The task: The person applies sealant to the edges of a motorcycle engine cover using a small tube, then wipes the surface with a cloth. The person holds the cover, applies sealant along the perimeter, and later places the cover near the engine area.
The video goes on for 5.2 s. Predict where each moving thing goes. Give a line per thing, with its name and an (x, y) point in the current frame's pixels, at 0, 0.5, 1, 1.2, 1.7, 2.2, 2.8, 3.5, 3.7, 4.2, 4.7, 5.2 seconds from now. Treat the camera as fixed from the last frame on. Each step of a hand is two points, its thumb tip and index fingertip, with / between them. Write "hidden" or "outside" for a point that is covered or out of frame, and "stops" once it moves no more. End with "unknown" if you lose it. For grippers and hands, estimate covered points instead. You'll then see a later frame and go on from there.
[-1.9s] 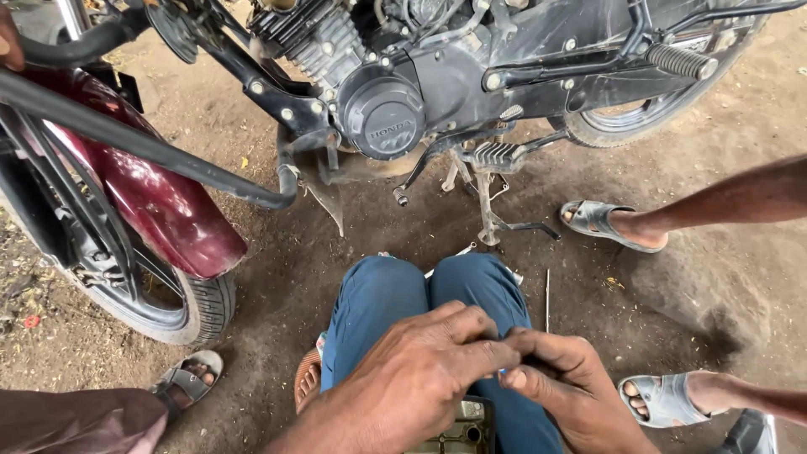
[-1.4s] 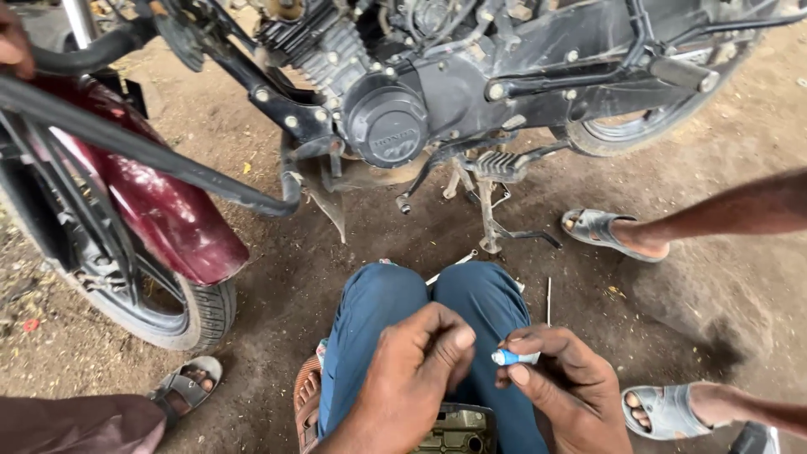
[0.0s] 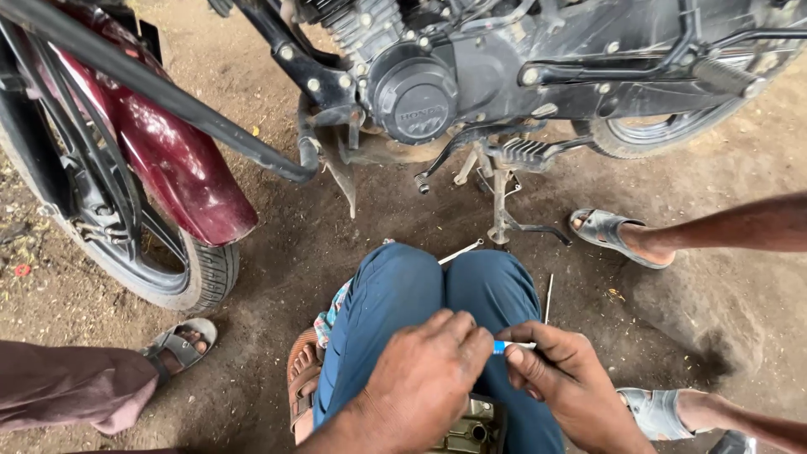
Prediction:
small blue and white sealant tube: (508, 347) (491, 342) (521, 347) (513, 362) (527, 413) outside outside outside outside hidden hidden hidden
metal engine cover: (469, 431) (469, 431) (469, 431) (469, 431) (455, 453) outside outside outside outside outside outside outside
tiny white tube cap: hidden (305, 288) (323, 279) stops
left hand: (460, 370)/(474, 346) (303, 290)/(303, 287) (316, 286)/(315, 287) (310, 275)/(309, 271) (415, 435)/(405, 407) outside/(482, 429) outside/(483, 437) outside/(484, 437) outside/(480, 432) outside/(479, 434) outside/(475, 426) outside/(476, 421)
right hand: (507, 352)/(499, 345) (498, 354)/(490, 346) (524, 360)/(519, 353) (519, 372)/(514, 361) (532, 427)/(524, 413) outside outside outside outside outside outside outside

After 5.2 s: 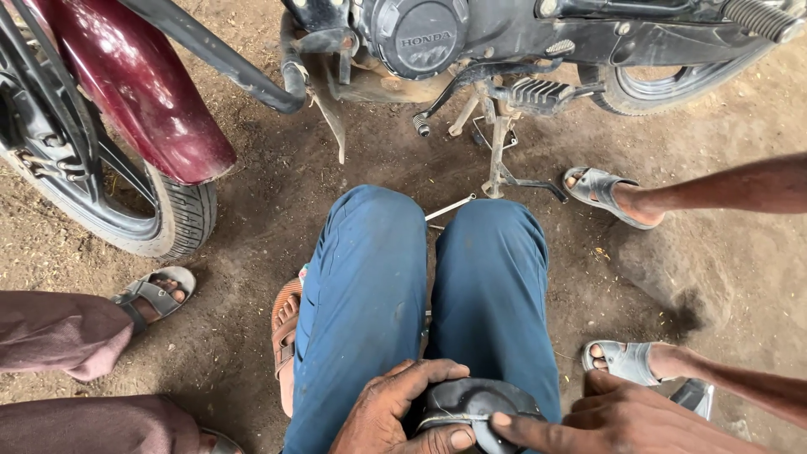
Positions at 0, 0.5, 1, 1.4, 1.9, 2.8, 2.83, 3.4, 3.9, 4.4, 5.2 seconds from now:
small blue and white sealant tube: hidden (540, 387) (488, 382) (478, 380) (475, 374) (490, 372) (490, 371) (504, 369) (514, 361) (487, 364) (435, 359)
metal engine cover: (479, 420) (460, 408) (432, 405) (428, 405) (431, 401) (439, 399) (439, 399) (452, 399) (454, 393) (459, 394) (449, 392)
left hand: (467, 435)/(460, 374) (444, 358)/(459, 344) (408, 352)/(420, 347) (404, 351)/(419, 349) (404, 350)/(422, 350) (414, 344)/(432, 347) (414, 345)/(432, 347) (410, 346)/(428, 341) (415, 349)/(421, 346) (420, 354)/(431, 344) (416, 367)/(428, 340)
right hand: outside/(511, 422) (542, 404)/(546, 365) (495, 387)/(511, 355) (485, 385)/(497, 359) (485, 376)/(495, 361) (496, 381)/(504, 361) (496, 382)/(503, 361) (507, 378)/(525, 355) (514, 371)/(526, 359) (492, 367)/(504, 351) (448, 364)/(448, 354)

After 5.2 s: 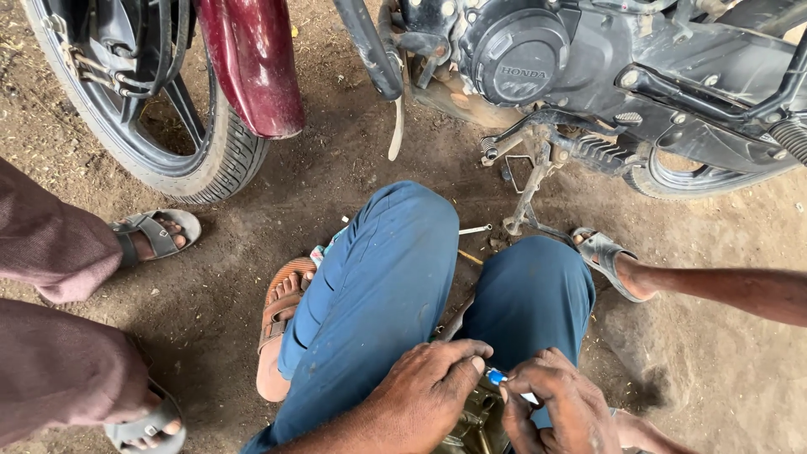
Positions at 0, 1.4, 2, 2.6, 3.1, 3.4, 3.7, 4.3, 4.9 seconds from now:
small blue and white sealant tube: (502, 380) hidden hidden hidden hidden hidden hidden outside outside
metal engine cover: (477, 419) (486, 422) (490, 419) (489, 423) (487, 423) (487, 425) (488, 424) (493, 426) (505, 425)
left hand: (475, 383)/(482, 361) (452, 387)/(470, 371) (475, 394)/(482, 360) (479, 393)/(485, 364) (479, 394)/(484, 364) (476, 393)/(481, 366) (478, 394)/(486, 366) (501, 404)/(494, 378) (489, 395)/(500, 380)
right hand: (511, 389)/(522, 378) (504, 437)/(478, 380) outside/(541, 391) outside/(525, 391) (493, 438)/(497, 387) (483, 441)/(492, 385) (501, 448)/(512, 389) (520, 443)/(529, 393) (513, 451)/(517, 409)

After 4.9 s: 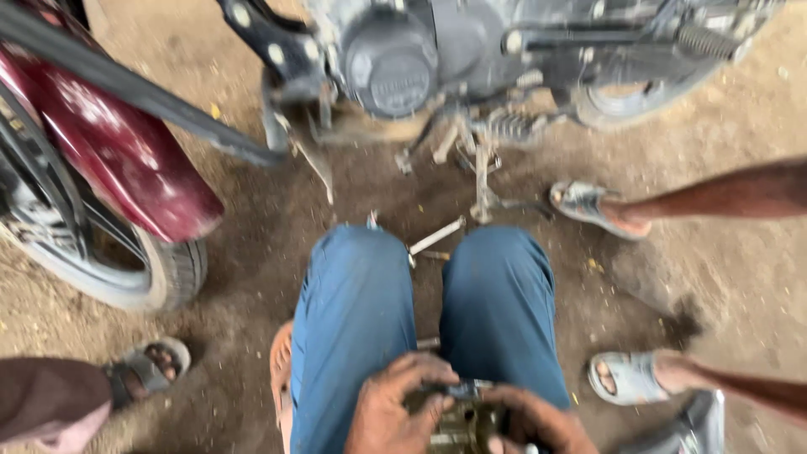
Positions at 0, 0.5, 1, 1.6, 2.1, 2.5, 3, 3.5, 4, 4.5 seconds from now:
small blue and white sealant tube: (531, 449) hidden hidden (533, 445) outside outside outside outside (560, 439) (570, 439)
metal engine cover: (463, 424) (452, 424) (449, 424) (452, 424) (449, 426) (451, 435) (451, 437) (451, 433) (452, 431) (461, 446)
left hand: (443, 398)/(447, 380) (439, 401)/(448, 385) (437, 397)/(445, 384) (443, 400)/(443, 383) (440, 400)/(440, 383) (444, 407)/(446, 388) (449, 409)/(447, 392) (449, 409)/(446, 389) (443, 430)/(434, 360) (410, 442)/(428, 374)
right hand: (499, 435)/(494, 392) (494, 418)/(479, 388) (479, 428)/(457, 392) (499, 435)/(488, 386) (502, 435)/(497, 383) (501, 451)/(489, 398) outside/(467, 409) (492, 453)/(487, 398) (514, 427)/(529, 370) (528, 426)/(513, 364)

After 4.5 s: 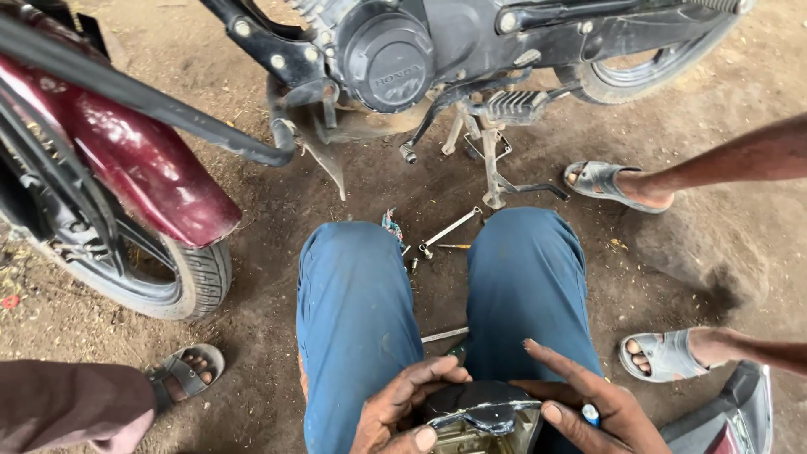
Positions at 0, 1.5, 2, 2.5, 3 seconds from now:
small blue and white sealant tube: (590, 415) (523, 393) (505, 413) hidden hidden
metal engine cover: (479, 426) (473, 394) (456, 392) stops
left hand: (429, 424)/(444, 361) (417, 381)/(350, 329) (395, 399)/(329, 349) unknown
right hand: (547, 405)/(528, 347) (495, 387)/(470, 354) (489, 389)/(452, 353) (464, 406)/(437, 388) (455, 397)/(431, 376)

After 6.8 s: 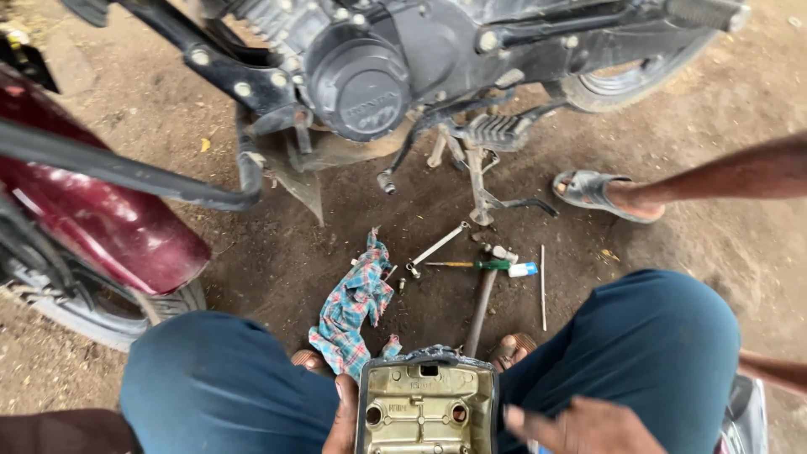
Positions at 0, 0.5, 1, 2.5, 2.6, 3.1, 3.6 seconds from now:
small blue and white sealant tube: (533, 446) (522, 441) (505, 433) hidden outside outside outside
metal engine cover: hidden hidden (408, 422) (387, 417) (391, 423) (402, 421) (398, 414)
right hand: (551, 435)/(519, 416) (534, 434)/(488, 403) (502, 442)/(498, 415) outside/(473, 440) outside/(469, 426) outside/(481, 439) outside/(479, 441)

